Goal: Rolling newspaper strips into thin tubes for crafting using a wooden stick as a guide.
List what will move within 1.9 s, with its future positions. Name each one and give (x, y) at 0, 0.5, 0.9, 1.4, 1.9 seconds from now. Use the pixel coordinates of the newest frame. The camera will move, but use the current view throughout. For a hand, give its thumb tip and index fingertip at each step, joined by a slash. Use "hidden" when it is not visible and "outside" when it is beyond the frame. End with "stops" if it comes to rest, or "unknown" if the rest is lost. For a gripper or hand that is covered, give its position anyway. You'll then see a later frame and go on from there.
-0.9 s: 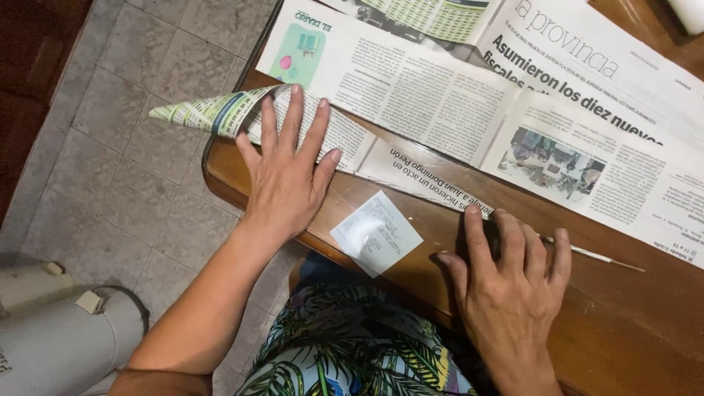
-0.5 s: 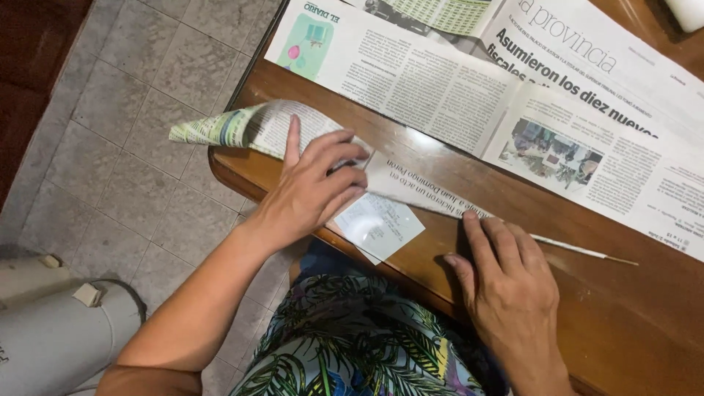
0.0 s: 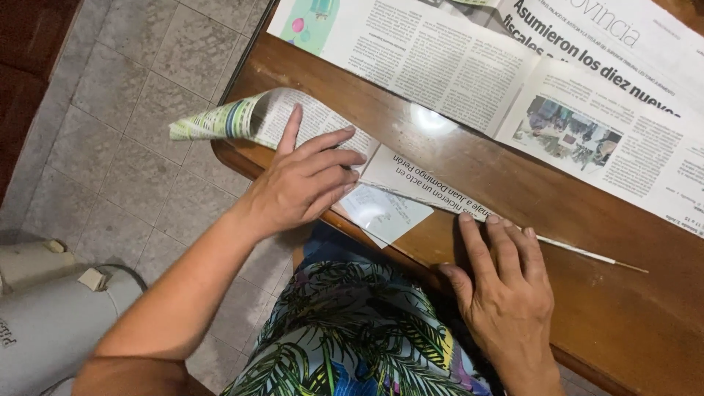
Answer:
left hand: (354, 189)/(352, 184) (345, 181)/(339, 181) (335, 184)/(351, 149) (319, 184)/(342, 135) (311, 170)/(334, 128)
right hand: (441, 262)/(466, 217) (438, 254)/(468, 213) (438, 252)/(468, 207) (433, 254)/(458, 204) (426, 254)/(457, 198)

